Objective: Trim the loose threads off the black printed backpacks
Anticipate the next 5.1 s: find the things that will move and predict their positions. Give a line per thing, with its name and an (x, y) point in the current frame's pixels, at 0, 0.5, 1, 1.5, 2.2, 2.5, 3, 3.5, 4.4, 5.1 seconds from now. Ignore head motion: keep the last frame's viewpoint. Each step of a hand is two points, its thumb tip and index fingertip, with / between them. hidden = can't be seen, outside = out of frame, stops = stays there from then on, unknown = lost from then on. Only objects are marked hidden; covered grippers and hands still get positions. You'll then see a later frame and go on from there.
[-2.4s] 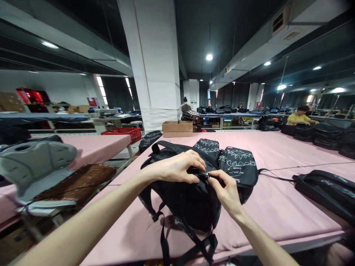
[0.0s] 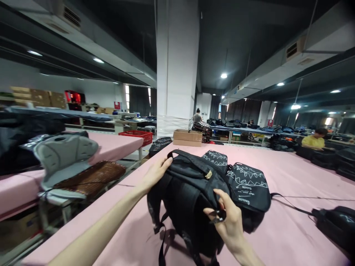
black printed backpack: (187, 199) (196, 213) (200, 218) (213, 225) (206, 226) (198, 215) (195, 217) (198, 225) (199, 237) (200, 231)
small thread snips: (217, 218) (225, 203) (219, 214) (260, 218) (268, 206) (244, 189) (242, 172) (244, 169) (205, 164) (230, 170)
left hand: (173, 157)/(173, 153) (200, 181)/(202, 174) (202, 177)/(201, 180) (229, 191)/(221, 187) (193, 175)/(191, 170) (216, 200)/(214, 180) (215, 200)/(212, 181) (221, 212)/(207, 194) outside/(209, 235) (229, 233)/(215, 223)
right hand: (209, 209)/(214, 193) (216, 195)/(214, 182) (212, 198)/(214, 199) (253, 206)/(254, 215) (257, 197)/(265, 208) (239, 185)/(244, 194) (229, 167)/(229, 171) (227, 165)/(226, 173) (195, 168)/(204, 173) (219, 174)/(224, 180)

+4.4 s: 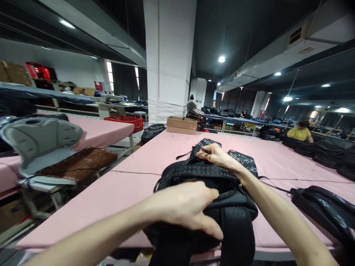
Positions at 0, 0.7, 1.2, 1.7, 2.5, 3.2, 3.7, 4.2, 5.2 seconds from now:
black printed backpack: (202, 214) (203, 210) (200, 199) (200, 201) (205, 203) (199, 215) (192, 216) (189, 217) (197, 216)
small thread snips: (206, 151) (230, 156) (253, 178) (242, 178) (246, 180) (237, 180) (202, 197) (172, 195) (176, 193)
left hand: (222, 238)/(212, 212) (231, 210)/(217, 203) (230, 161)/(218, 168) unknown
right hand: (195, 155)/(204, 159) (220, 160)/(224, 165) (241, 179)/(243, 188) (233, 184)/(222, 179) (234, 183)/(231, 184) (225, 179)/(230, 185) (204, 201)/(207, 187) (180, 200)/(179, 189) (184, 197)/(183, 188)

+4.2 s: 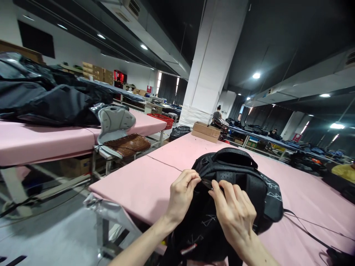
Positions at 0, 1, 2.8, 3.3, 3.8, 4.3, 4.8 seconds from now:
black printed backpack: (217, 208) (223, 212) outside outside outside (206, 265) (204, 262)
small thread snips: (207, 184) (211, 183) (268, 211) (239, 249) (219, 238) (207, 223) (205, 219)
right hand: (213, 190)/(214, 181) (217, 189)/(216, 181) (256, 206)/(256, 216) (233, 245)/(231, 250) (223, 239)/(223, 231) (210, 223)/(209, 220) (207, 220)/(206, 216)

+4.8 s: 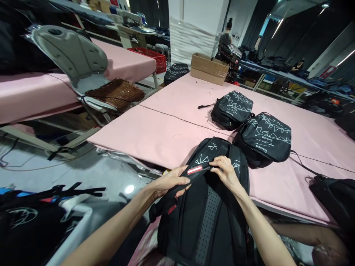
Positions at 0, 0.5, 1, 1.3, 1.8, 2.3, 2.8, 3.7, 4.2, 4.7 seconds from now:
small thread snips: (208, 168) (208, 168) (210, 167) (208, 167) (206, 168) (199, 178) (213, 172) (212, 171) (213, 171) (210, 174)
left hand: (191, 181)/(195, 176) (192, 181)/(194, 176) (191, 180)/(192, 176) (192, 180)/(193, 176) (193, 181)/(195, 176) (201, 189)/(202, 180) (195, 192)/(199, 181) (194, 191)/(198, 183) (195, 191)/(200, 181) (196, 192)/(202, 181)
right hand: (211, 169)/(209, 165) (210, 168)/(208, 164) (213, 167)/(211, 163) (212, 168)/(209, 163) (210, 168)/(208, 164) (204, 177)/(199, 173) (217, 174)/(215, 170) (215, 172)/(214, 169) (216, 172)/(215, 169) (213, 174)/(212, 171)

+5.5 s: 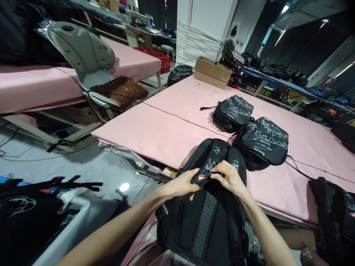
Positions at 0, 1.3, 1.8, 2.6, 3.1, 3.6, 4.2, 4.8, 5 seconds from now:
small thread snips: (206, 176) (210, 179) (223, 169) (211, 178) (218, 178) (218, 180) (219, 178) (194, 212) (186, 218)
left hand: (198, 189)/(205, 180) (202, 190)/(209, 179) (202, 191)/(206, 183) (205, 190)/(205, 187) (204, 185)/(206, 182) (207, 186)/(209, 182) (206, 178)/(211, 182) (191, 189)/(194, 192) (190, 188)/(196, 189)
right hand: (211, 175)/(210, 172) (214, 180)/(212, 178) (218, 173)/(218, 165) (217, 172)/(213, 170) (221, 182)/(221, 177) (222, 183)/(219, 180) (221, 180)/(219, 177) (200, 219)/(198, 213) (195, 224)/(191, 219)

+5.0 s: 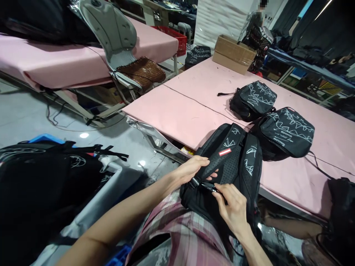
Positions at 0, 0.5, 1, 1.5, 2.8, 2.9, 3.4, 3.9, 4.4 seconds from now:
small thread snips: (209, 186) (205, 185) (205, 182) (206, 182) (214, 156) (213, 154) (213, 154) (218, 157) (222, 147)
left hand: (213, 163)/(217, 165) (214, 162)/(217, 165) (215, 162)/(217, 166) (215, 162)/(218, 166) (205, 141)/(207, 143) (204, 142)/(206, 143) (204, 141)/(206, 142) (207, 140)/(208, 144) (207, 160)/(204, 159)
right hand: (217, 192)/(214, 187) (214, 190)/(211, 184) (212, 186)/(208, 181) (212, 185)/(209, 181) (221, 160)/(219, 156) (218, 159)/(217, 155) (218, 156)/(216, 153) (223, 160)/(221, 158) (213, 149)/(212, 150)

